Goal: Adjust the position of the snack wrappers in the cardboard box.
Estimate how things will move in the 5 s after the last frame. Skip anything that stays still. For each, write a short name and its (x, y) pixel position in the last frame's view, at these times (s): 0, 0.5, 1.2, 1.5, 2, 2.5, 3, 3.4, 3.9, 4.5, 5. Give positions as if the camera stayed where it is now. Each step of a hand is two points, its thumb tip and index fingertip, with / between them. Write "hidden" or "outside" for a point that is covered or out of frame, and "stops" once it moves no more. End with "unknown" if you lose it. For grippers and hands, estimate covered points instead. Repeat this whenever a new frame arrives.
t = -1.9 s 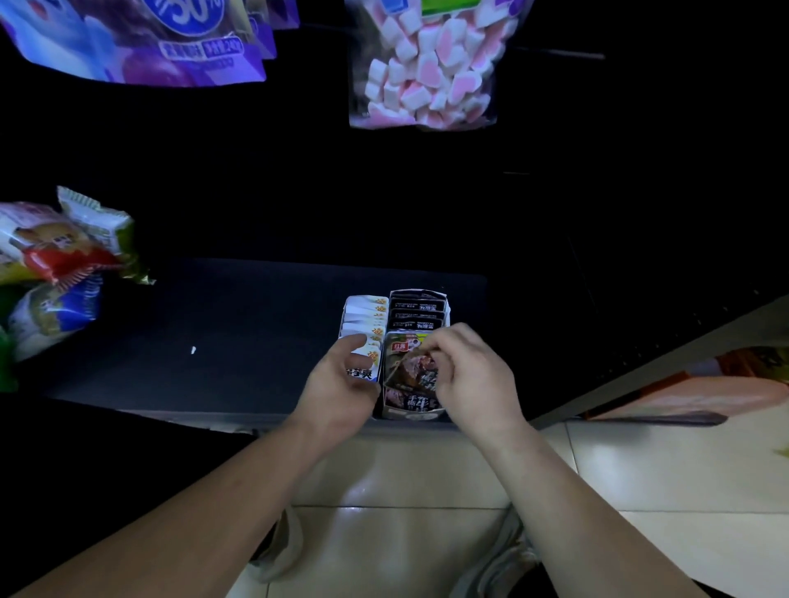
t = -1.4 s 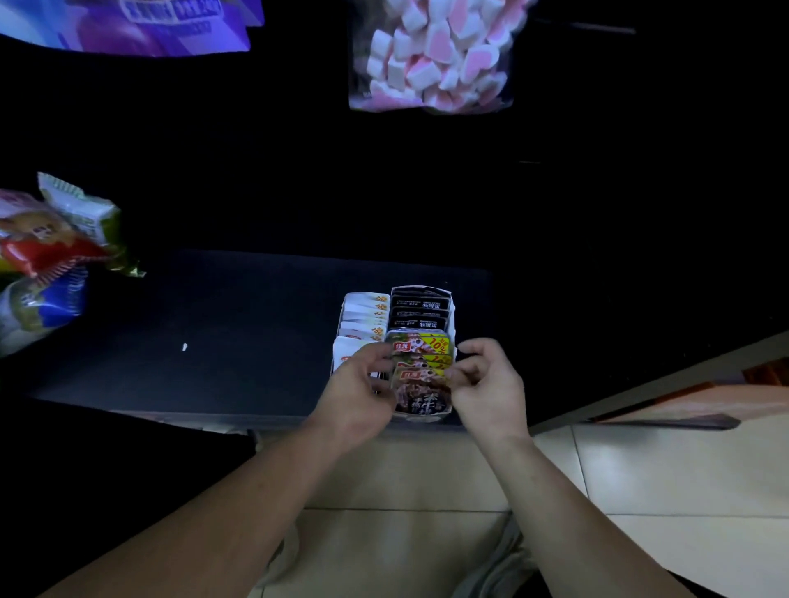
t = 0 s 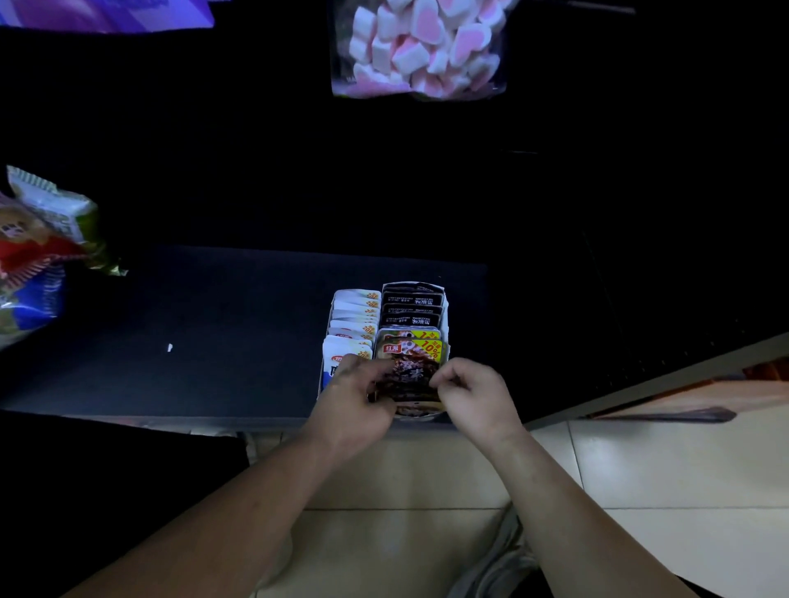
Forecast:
left hand: (387, 398)/(396, 362) (380, 400)/(400, 380) (378, 398)/(394, 361) (379, 390)/(388, 349) (401, 390)/(398, 345) (393, 392)/(394, 344) (391, 390)/(388, 345) (399, 386)/(398, 374) (394, 383)/(398, 369) (401, 381)/(401, 359) (392, 370)/(395, 363)
right hand: (443, 389)/(430, 388) (425, 361)/(430, 327) (432, 355)/(430, 336) (423, 352)/(431, 341) (426, 348)/(429, 370) (426, 350)/(434, 348) (436, 357)/(431, 366) (430, 337)/(424, 320) (417, 337)/(416, 331) (427, 337)/(421, 334) (431, 357)/(424, 357)

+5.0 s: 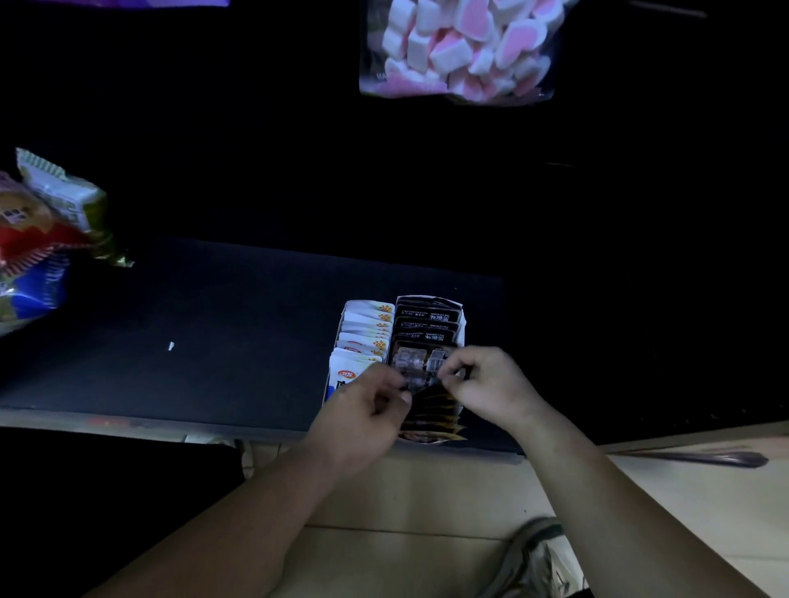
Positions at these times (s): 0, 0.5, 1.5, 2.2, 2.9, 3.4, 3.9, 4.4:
small stack of dark snack packets: (420, 366) (421, 364) (441, 378) (406, 340) (416, 388) (401, 325) (442, 337) (449, 361)
left hand: (403, 393)/(406, 385) (402, 372)/(413, 366) (418, 373)/(427, 374) (369, 330)/(388, 325) (403, 405)/(396, 382) (370, 350)/(365, 332) (403, 361)/(413, 329) (413, 370)/(412, 336)
right hand: (445, 379)/(437, 380) (442, 357)/(433, 366) (471, 375)/(459, 365) (441, 366)/(446, 344) (454, 370)/(450, 368) (479, 347)/(460, 360) (502, 330)/(464, 350) (477, 328)/(463, 327)

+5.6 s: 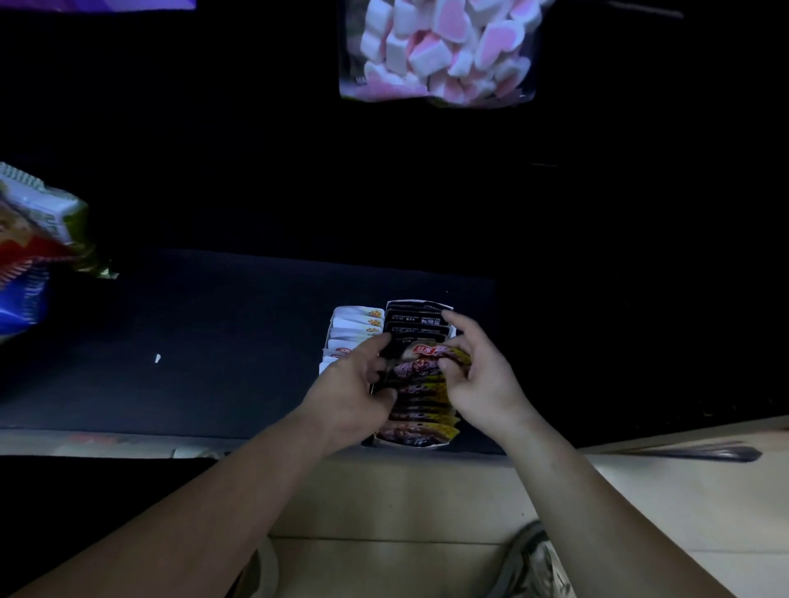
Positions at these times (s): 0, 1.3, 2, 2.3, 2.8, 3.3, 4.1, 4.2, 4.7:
small stack of dark snack packets: (428, 363) (420, 374) (415, 377) (420, 369) (427, 375) hidden hidden hidden hidden
left hand: (391, 391)/(385, 333) (389, 414)/(391, 336) (398, 416)/(388, 342) (394, 401)/(386, 328) (412, 392)/(409, 361) (412, 385)/(420, 383) (397, 377)/(410, 374) (395, 376)/(407, 373) (397, 377)/(403, 367)
right hand: (439, 360)/(441, 307) (459, 399)/(449, 327) (437, 370)/(437, 310) (435, 354)/(452, 296) (449, 353)/(445, 327) (446, 354)/(442, 333) (424, 370)/(419, 337) (431, 373)/(417, 337) (444, 355)/(445, 319)

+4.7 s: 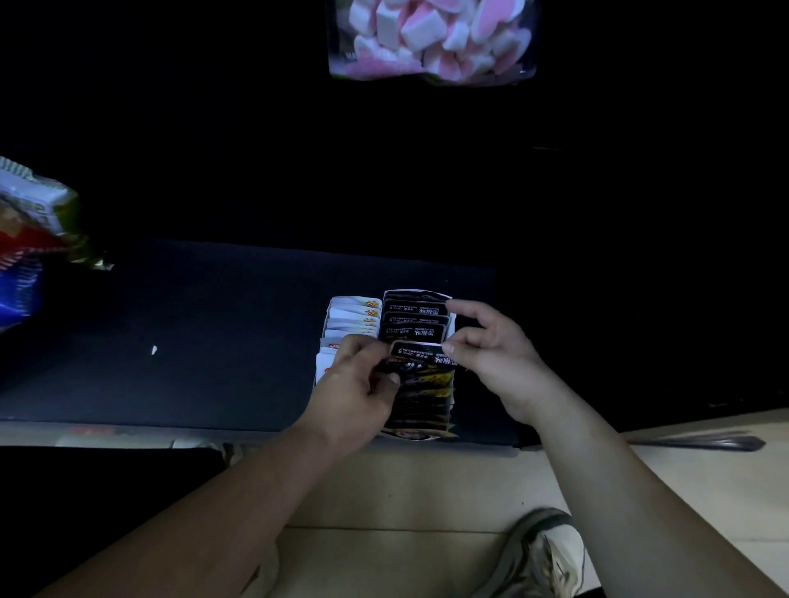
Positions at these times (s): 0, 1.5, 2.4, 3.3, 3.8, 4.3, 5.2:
dark snack packet: (420, 355) (422, 347) (409, 361) (410, 358) (410, 360) (410, 356) (402, 330)
left hand: (394, 368)/(401, 358) (401, 390)/(406, 340) (393, 390)/(395, 363) (393, 396)/(394, 362) (393, 384)/(392, 355) (402, 364)/(396, 322) (362, 323)/(370, 327)
right hand: (443, 346)/(443, 309) (439, 347)/(441, 321) (430, 365)/(402, 356) (418, 301)/(411, 342) (422, 326)/(424, 356) (427, 339)/(424, 353) (436, 345)/(440, 342)

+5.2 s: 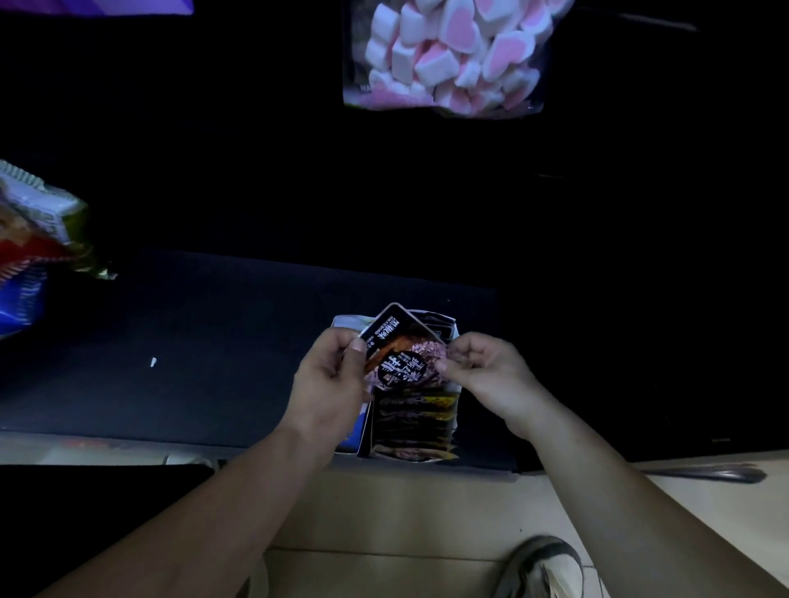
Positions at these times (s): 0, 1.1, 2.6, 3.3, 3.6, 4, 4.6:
dark snack packet: (404, 351) (410, 376) hidden hidden hidden hidden hidden
pair of dark snack packets: hidden hidden (416, 363) (418, 376) (392, 345) (414, 336) (441, 346)
left hand: (365, 343)/(373, 348) (391, 398)/(382, 376) (408, 406)/(409, 383) (389, 375)/(392, 381) (352, 339)/(354, 348) (387, 363)/(389, 352) (414, 409)/(408, 390)
right hand: (438, 367)/(442, 364) (419, 367)/(415, 346) (444, 346)/(437, 345) (447, 329)/(425, 357) (434, 369)/(424, 359) (452, 344)/(451, 337) (462, 321)/(457, 315)

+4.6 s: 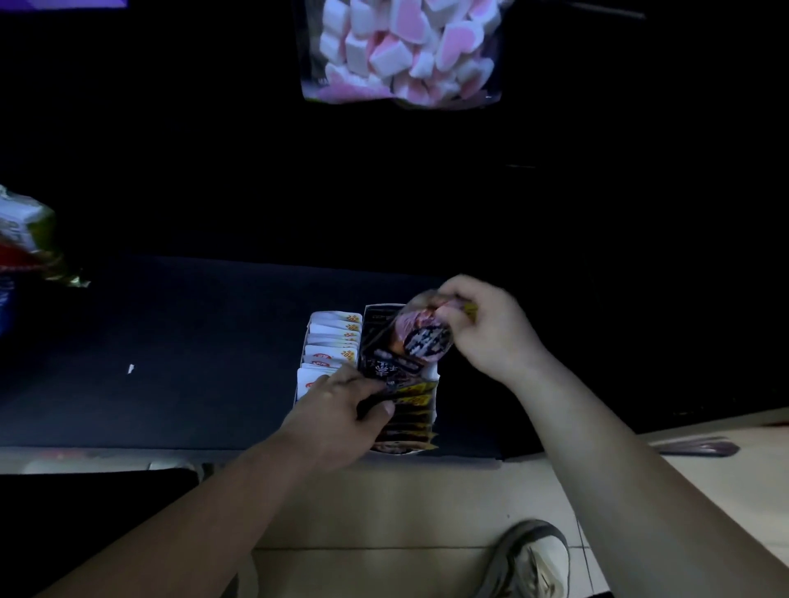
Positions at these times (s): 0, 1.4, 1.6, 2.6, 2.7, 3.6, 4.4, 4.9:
pair of dark snack packets: (417, 337) (404, 379) hidden hidden hidden hidden hidden hidden
bunch of dark snack packets: hidden (387, 350) (388, 350) (393, 340) (392, 343) (395, 360) (393, 358) (381, 332)
left hand: (392, 400)/(388, 383) (378, 388)/(390, 370) (374, 383)/(389, 373) (376, 374)/(379, 362) (366, 361)/(366, 352) (367, 363)/(373, 361) (364, 362)/(371, 360) (360, 335)/(362, 327)
right hand: (437, 312)/(431, 306) (423, 356)/(407, 333) (413, 327)/(407, 330) (416, 327)/(411, 325) (417, 335)/(414, 335) (425, 327)/(410, 306) (418, 320)/(405, 301) (410, 336)/(409, 335)

